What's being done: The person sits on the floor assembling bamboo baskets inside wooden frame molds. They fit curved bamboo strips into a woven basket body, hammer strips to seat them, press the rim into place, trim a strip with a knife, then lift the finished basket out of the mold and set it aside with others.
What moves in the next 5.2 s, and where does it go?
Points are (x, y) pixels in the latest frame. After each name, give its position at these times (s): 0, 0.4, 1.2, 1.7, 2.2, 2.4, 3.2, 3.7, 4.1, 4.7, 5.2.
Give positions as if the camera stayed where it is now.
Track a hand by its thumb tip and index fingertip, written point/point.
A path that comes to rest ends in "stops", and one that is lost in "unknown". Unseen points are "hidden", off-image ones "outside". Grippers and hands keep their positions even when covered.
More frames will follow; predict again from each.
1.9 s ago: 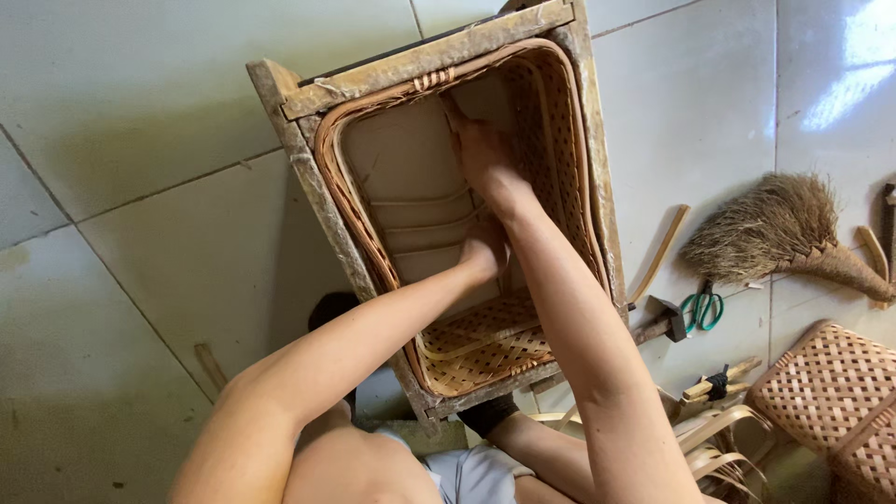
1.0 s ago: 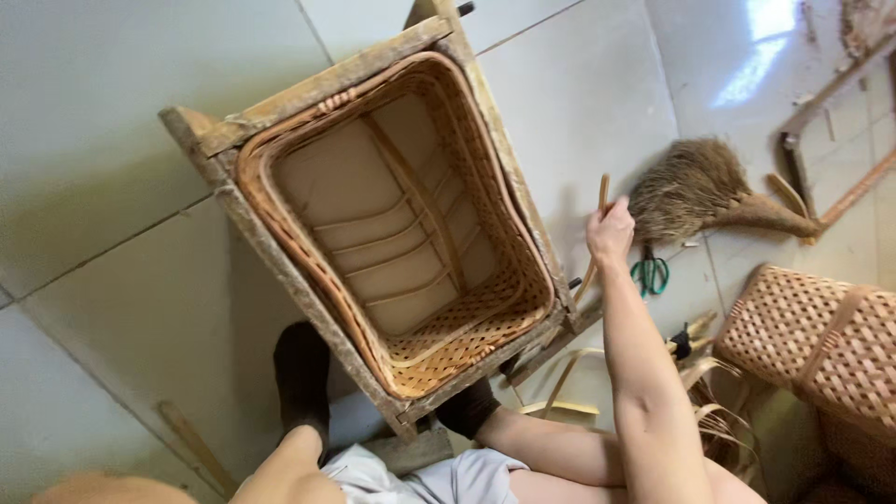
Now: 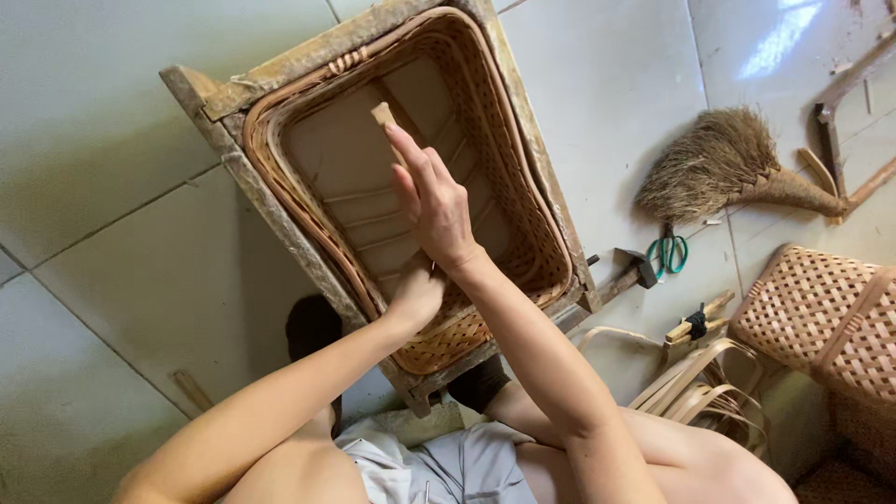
wooden frame mold with woven basket: (403, 196) (403, 196) (403, 196) (403, 196) (403, 196) (411, 196) (406, 115) (404, 198) (447, 184) (442, 195) (430, 216)
curved bamboo strip: (402, 165) (407, 166) (377, 168) (381, 170) (443, 155) stops
hammer with wooden handle: (616, 286) (616, 286) (616, 286) (616, 286) (616, 286) (616, 286) (616, 286) (616, 286) (632, 291) (793, 298) (611, 262)
left hand: (442, 268)/(445, 253) (444, 265)/(447, 250) (429, 219)/(436, 215) (441, 210)/(438, 212) (401, 169)/(396, 123) (323, 96)/(292, 3) (246, 99)/(203, 90) (290, 188)/(242, 140) (313, 118)/(264, 80) (314, 127)/(270, 89) (305, 151)/(253, 111)
right hand: (398, 167)/(396, 125) (403, 169)/(401, 127) (359, 150)/(339, 99) (358, 138)/(339, 91) (566, 265)/(574, 263) (533, 324)/(530, 328) (548, 185)/(549, 171) (625, 259)/(637, 257) (604, 280)/(618, 283) (732, 345)/(710, 357) (539, 295)/(551, 310)

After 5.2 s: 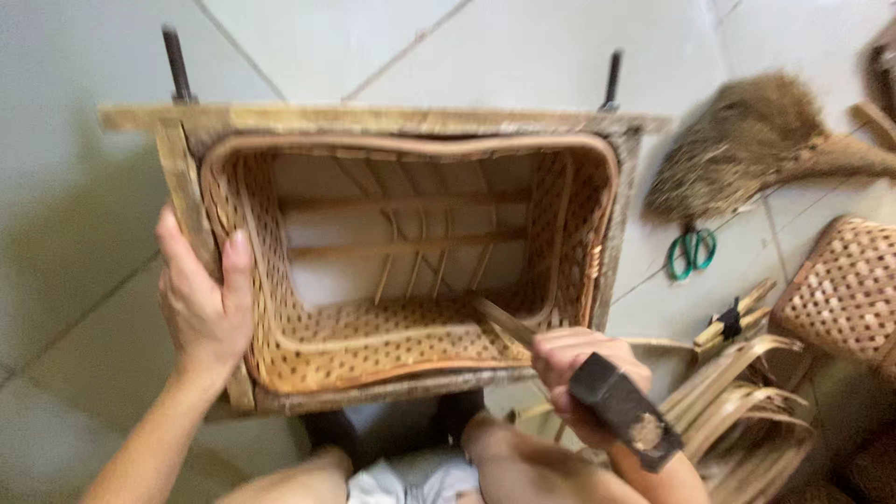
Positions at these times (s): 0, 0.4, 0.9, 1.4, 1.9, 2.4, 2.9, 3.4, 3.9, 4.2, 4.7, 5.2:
wooden frame mold with woven basket: (406, 259) (423, 247) (449, 228) (446, 213) (449, 209) (453, 212) (445, 206) (443, 201) (436, 212) (421, 215) (430, 207) (419, 209)
hammer with wooden handle: (588, 378) (473, 361) (387, 383) (245, 349) (298, 360) (176, 277) (191, 293) (288, 261) (444, 234) (524, 225) (650, 376) (647, 243)
left hand: (241, 236)/(176, 200) (245, 228)/(188, 188) (240, 212)/(194, 176) (247, 201)/(200, 164) (244, 200)/(198, 165) (247, 196)/(198, 158) (251, 183)/(202, 144) (254, 186)/(205, 147) (251, 192)/(201, 154) (245, 199)/(199, 162) (240, 194)/(191, 159) (236, 256)/(233, 216)
right hand: (529, 355)/(546, 369) (452, 361)/(473, 361) (373, 360)/(390, 362) (337, 215)/(358, 243) (341, 243)/(353, 274) (317, 149)/(336, 184) (399, 159)/(412, 184) (465, 150)/(460, 171) (539, 146)/(533, 167) (589, 148)/(586, 164) (674, 282)/(673, 269) (631, 218)/(649, 215)

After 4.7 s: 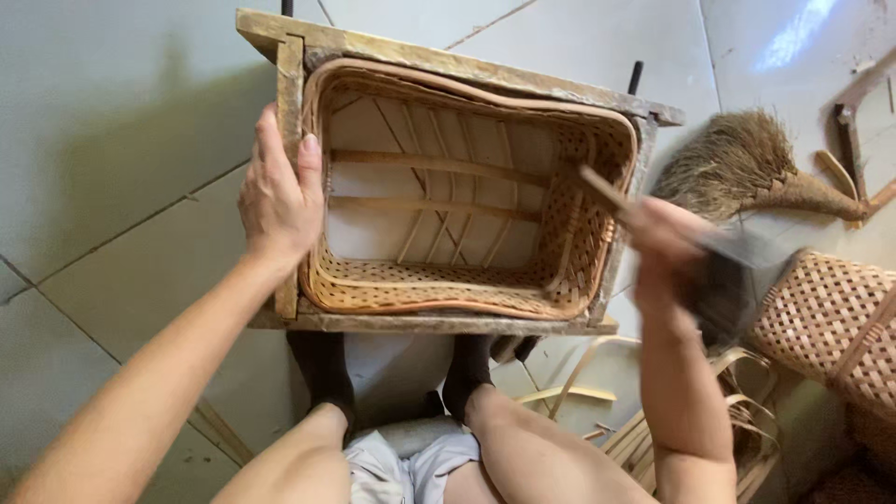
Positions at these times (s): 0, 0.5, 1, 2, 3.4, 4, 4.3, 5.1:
wooden frame mold with woven basket: (459, 189) (443, 202) (448, 218) (413, 187) stops
hammer with wooden handle: (679, 252) (641, 246) (635, 249) (635, 249) (635, 249) (623, 260) (657, 275) (456, 361)
left hand: (308, 142)/(267, 107) (269, 215)/(270, 180) (280, 221)/(277, 173) (226, 165)/(219, 145) (336, 307)/(376, 285) (335, 315)/(373, 287) (339, 316)/(369, 288) (348, 305)/(373, 277)
right hand: (679, 238)/(676, 234) (623, 234)/(639, 234) (584, 227)/(584, 225) (587, 190)/(566, 181) (569, 258)/(576, 237) (607, 265)/(628, 253) (626, 271)/(638, 262) (472, 340)/(459, 295)

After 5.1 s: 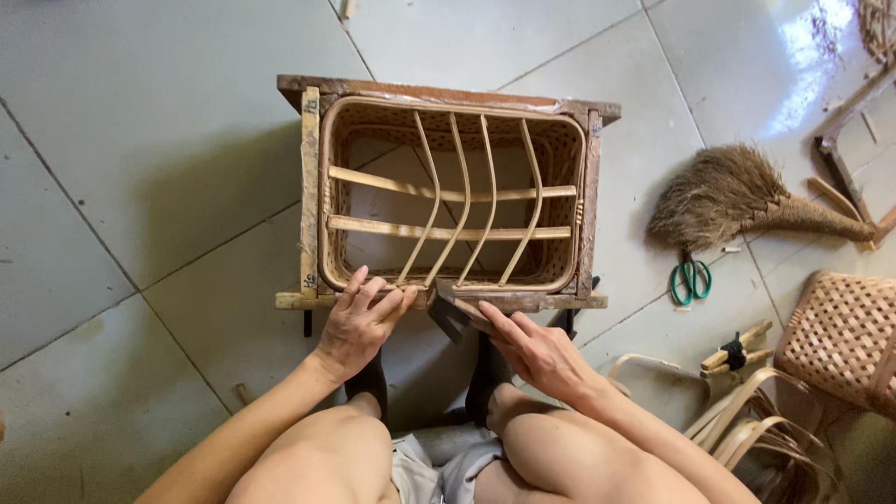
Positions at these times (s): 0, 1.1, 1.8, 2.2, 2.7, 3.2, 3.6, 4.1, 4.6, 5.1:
wooden frame mold with woven basket: (451, 196) (451, 196) (451, 196) (451, 196) (451, 196) (451, 196) (451, 196) (455, 198) (468, 154) (441, 185)
hammer with wooden handle: (483, 322) (615, 208) (559, 148) (464, 129) (392, 147) (630, 224) (646, 253) (628, 245) stops
left hand: (390, 312)/(412, 286) (350, 322)/(353, 293) (352, 319)/(355, 292) (345, 314)/(343, 285) (341, 308)/(335, 280) (365, 303)/(384, 277) (297, 214)/(286, 178) (315, 233)/(311, 199) (271, 197)/(261, 171) (298, 215)/(293, 202)
right hand: (500, 346)/(487, 300) (605, 228)/(628, 190) (556, 180)/(571, 132) (477, 164)/(476, 109) (415, 181)/(399, 126) (606, 250)/(623, 226) (633, 267)/(660, 246) (592, 241)/(591, 245) (669, 234)/(669, 225) (583, 236)/(585, 219)

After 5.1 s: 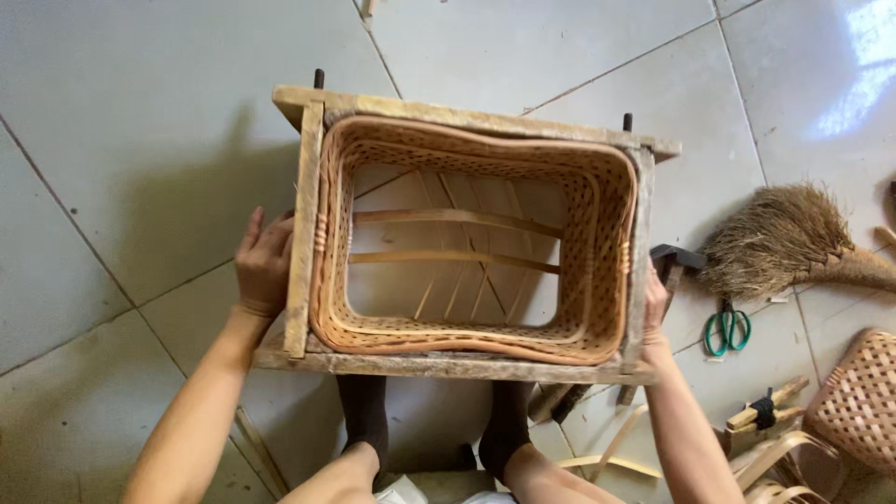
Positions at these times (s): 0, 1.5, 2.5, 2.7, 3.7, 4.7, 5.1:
wooden frame mold with woven basket: (469, 238) (469, 257) stops
hammer with wooden handle: (668, 287) (674, 286) (489, 280) (507, 292) (596, 287) (724, 382) (615, 340)
flat straight bamboo stick: (260, 451) (166, 260) (428, 173) (434, 181) (509, 196) (156, 291) (179, 333)
left hand: (308, 236)/(303, 222) (244, 266)/(242, 253) (427, 172)/(432, 167) (439, 178)/(438, 175) (509, 190)/(512, 185) (168, 286)/(179, 302) (231, 339)/(201, 319)
right hand: (617, 278)/(622, 259) (657, 280)/(675, 275) (501, 307)/(507, 266) (503, 309)/(511, 277) (576, 303)/(585, 277) (740, 394)/(700, 405) (607, 343)/(600, 363)

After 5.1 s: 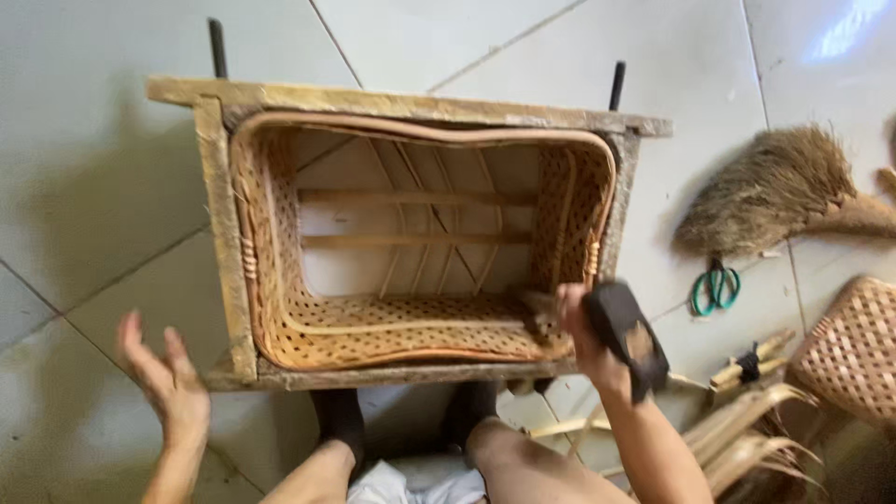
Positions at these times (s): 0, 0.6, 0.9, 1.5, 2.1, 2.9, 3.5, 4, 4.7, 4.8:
wooden frame mold with woven basket: (420, 238) (423, 228) (426, 227) (432, 236) (446, 216) (398, 173) (409, 192) (382, 198) (352, 206) (352, 206)
hammer with wooden handle: (595, 329) (481, 341) (453, 336) (691, 189) (659, 251) stops
flat straight bamboo stick: (96, 339) (141, 397) stops
left hand: (176, 336)/(139, 316) (271, 269)/(241, 229) (276, 263)/(253, 221) (287, 238)/(250, 193) (266, 195)/(267, 174) (206, 229)/(193, 205) (225, 237)/(192, 185) (330, 329)/(350, 312) (530, 296)/(557, 250) (552, 266)/(563, 226)
right hand: (587, 323)/(580, 342) (452, 358)/(467, 363) (412, 341)/(420, 340) (674, 174)/(697, 168) (591, 209)/(595, 202) (577, 243)/(586, 194) (565, 221)/(567, 192) (588, 258)/(600, 241) (557, 313)/(560, 298) (549, 313)/(550, 299)

